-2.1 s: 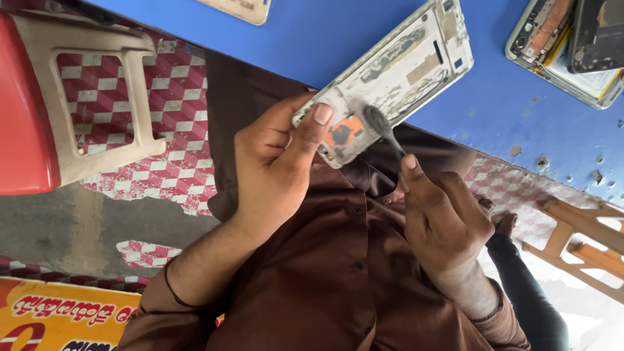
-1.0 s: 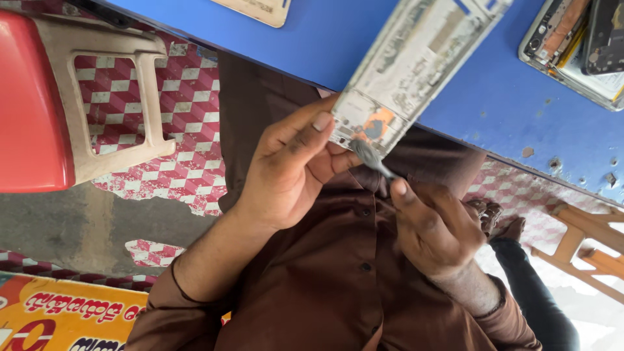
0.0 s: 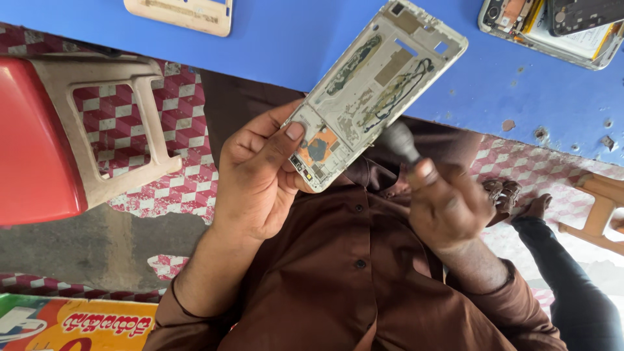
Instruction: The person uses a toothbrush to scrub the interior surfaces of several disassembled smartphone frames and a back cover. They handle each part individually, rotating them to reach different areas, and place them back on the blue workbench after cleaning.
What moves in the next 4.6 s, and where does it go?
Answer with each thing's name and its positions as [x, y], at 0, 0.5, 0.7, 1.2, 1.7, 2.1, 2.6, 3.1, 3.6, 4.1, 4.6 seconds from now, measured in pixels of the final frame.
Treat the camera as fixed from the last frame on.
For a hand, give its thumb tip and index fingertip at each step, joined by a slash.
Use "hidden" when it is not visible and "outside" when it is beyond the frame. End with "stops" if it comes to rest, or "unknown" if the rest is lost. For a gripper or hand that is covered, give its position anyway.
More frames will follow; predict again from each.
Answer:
silver phone midframe with copper patch: [372, 95] [373, 94] [375, 94] [366, 91] [351, 77] [326, 70] [312, 59] [316, 44] [299, 23] [508, 68] outside
grey toothbrush: [421, 168] [414, 170] [392, 187] [364, 201] [390, 192] [393, 173] [371, 175] [366, 174] [512, 150] [565, 88] hidden
left hand: [290, 125]/[312, 107] [293, 125]/[313, 109] [293, 125]/[314, 109] [288, 122]/[313, 105] [274, 117]/[300, 99] [275, 124]/[287, 110] [299, 133]/[318, 97] [313, 130]/[329, 88] [320, 125]/[338, 89] [458, 169]/[457, 110] [381, 82]/[382, 19]
right hand: [409, 176]/[414, 182] [419, 185]/[413, 173] [409, 186]/[401, 180] [393, 197]/[393, 192] [383, 194]/[385, 188] [399, 179]/[391, 178] [387, 179]/[382, 174] [381, 175]/[375, 175] [496, 153]/[535, 139] [494, 123]/[535, 80] outside

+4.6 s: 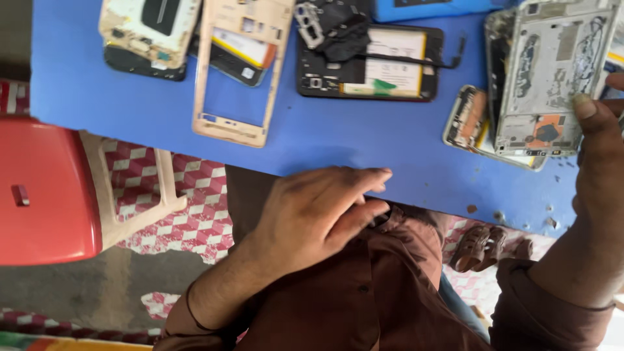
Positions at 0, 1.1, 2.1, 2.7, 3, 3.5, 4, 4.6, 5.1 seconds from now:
silver phone midframe with copper patch: [556, 76] [528, 97] stops
grey toothbrush: hidden [601, 145] [417, 188] [423, 194] [422, 196] [430, 211] [426, 183] [418, 213] [414, 217]
gold phone frame with large opening: [244, 54] [252, 67] [341, 168] [342, 160] [347, 158] [343, 163] stops
left hand: [381, 208]/[381, 173] [276, 131]/[197, 99] [366, 207]/[369, 150] [365, 192]/[367, 140] [368, 189]/[364, 155] [365, 186]/[362, 154] [360, 171]/[359, 155] [360, 171]/[355, 149] [359, 164]/[351, 153]
right hand: [582, 106]/[602, 91] [593, 168]/[587, 152] [426, 208]/[417, 183] [443, 227]/[431, 202] [443, 224]/[431, 198] [437, 224]/[425, 196] [443, 213]/[427, 181] [425, 238]/[424, 217] [412, 232]/[417, 214]

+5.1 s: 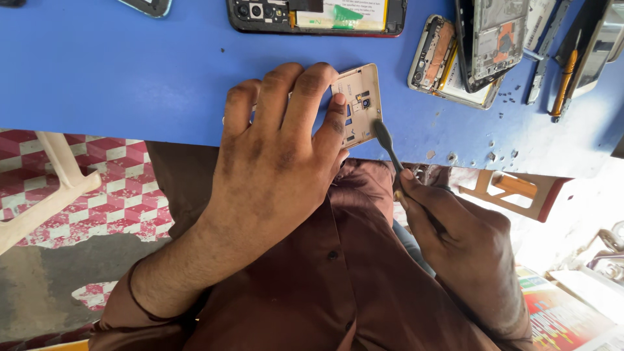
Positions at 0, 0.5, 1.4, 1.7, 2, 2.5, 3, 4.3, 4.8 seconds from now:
grey toothbrush: [401, 173] [426, 176] [377, 173] [373, 164] [368, 163] [397, 144] [340, 182] [352, 197] [340, 173]
gold phone frame with large opening: [310, 115] [313, 114] [327, 113] [337, 111] [342, 112] [367, 113] [373, 120] [358, 121] [358, 121]
left hand: [338, 116]/[327, 101] [336, 120]/[327, 105] [353, 149]/[351, 63] [360, 152]/[357, 55] [363, 159]/[358, 47] [337, 183]/[295, 87] [330, 177]/[302, 93] [319, 175]/[285, 95] [318, 172]/[288, 95]
right hand: [400, 190]/[405, 169] [430, 211]/[433, 184] [374, 186]/[382, 155] [378, 176]/[388, 140] [373, 176]/[382, 136] [396, 161]/[408, 122] [342, 204]/[343, 170] [365, 217]/[352, 189] [346, 201]/[341, 173]

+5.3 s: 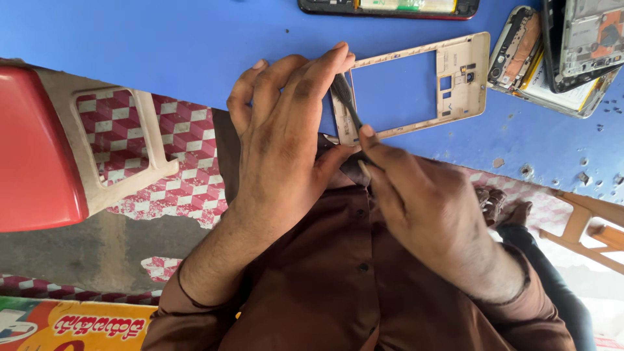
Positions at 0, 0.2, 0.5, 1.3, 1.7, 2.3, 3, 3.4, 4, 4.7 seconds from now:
grey toothbrush: [369, 144] [387, 190] [372, 154] [385, 138] [401, 126] [489, 107] [383, 152] [396, 141] [440, 130] [405, 168]
gold phone frame with large opening: [409, 89] [416, 86] [422, 84] [428, 83] [418, 82] [420, 77] [424, 82] [422, 81] [413, 82] [413, 80]
left hand: [359, 144]/[337, 49] [357, 150]/[337, 50] [362, 144]/[346, 48] [376, 150]/[327, 37] [365, 144]/[323, 31] [363, 141]/[342, 33] [365, 141]/[351, 40] [367, 141]/[352, 41] [363, 144]/[346, 45] [366, 139]/[345, 47]
right hand: [380, 181]/[377, 152] [385, 210]/[382, 174] [376, 178]/[379, 141] [384, 163]/[390, 124] [402, 152]/[405, 122] [472, 129]/[482, 110] [415, 157]/[421, 132] [409, 157]/[413, 128] [428, 148]/[434, 119] [406, 185]/[406, 157]

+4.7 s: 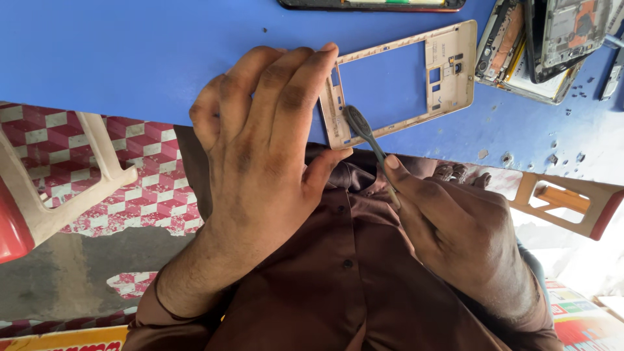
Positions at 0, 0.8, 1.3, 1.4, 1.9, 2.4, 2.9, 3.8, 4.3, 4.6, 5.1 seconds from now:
grey toothbrush: [392, 174] [474, 168] [457, 168] [443, 166] [474, 152] [437, 169] [439, 140] [440, 144] [489, 146] [479, 140] [459, 134]
gold phone frame with large opening: [398, 85] [407, 88] [406, 84] [405, 85] [406, 76] [378, 86] [375, 86] [373, 84] [342, 95] [302, 92] [390, 90]
left hand: [350, 146]/[325, 54] [351, 150]/[333, 53] [350, 146]/[331, 54] [349, 145]/[329, 54] [349, 142]/[340, 49] [380, 143]/[390, 43] [375, 142]/[389, 41] [379, 136]/[389, 42] [337, 123]/[330, 60] [292, 98]/[294, 45] [387, 138]/[390, 38]
right hand: [394, 190]/[393, 163] [468, 189]/[464, 162] [460, 180]/[463, 156] [454, 180]/[456, 156] [469, 168]/[483, 143] [432, 187]/[438, 154] [437, 155]/[442, 137] [432, 157]/[439, 126] [480, 168]/[482, 140] [467, 183]/[472, 154] [445, 162]/[454, 135]

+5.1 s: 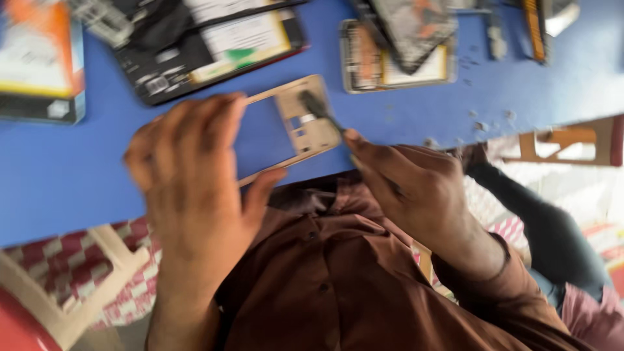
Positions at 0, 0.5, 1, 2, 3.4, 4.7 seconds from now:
grey toothbrush: [351, 139] [331, 147] [359, 152] [353, 164] [354, 176] [352, 167]
gold phone frame with large opening: [261, 134] [245, 141] [249, 142] [237, 142] [233, 146] [249, 144]
left hand: [288, 167]/[231, 102] [284, 174]/[223, 105] [285, 176]/[231, 105] [280, 173]/[221, 111] [276, 171]/[219, 115] [284, 176]/[233, 119]
right hand: [354, 166]/[345, 143] [334, 168]/[328, 151] [365, 165]/[355, 142] [367, 195]/[359, 164] [355, 191]/[351, 172] [359, 190]/[350, 166]

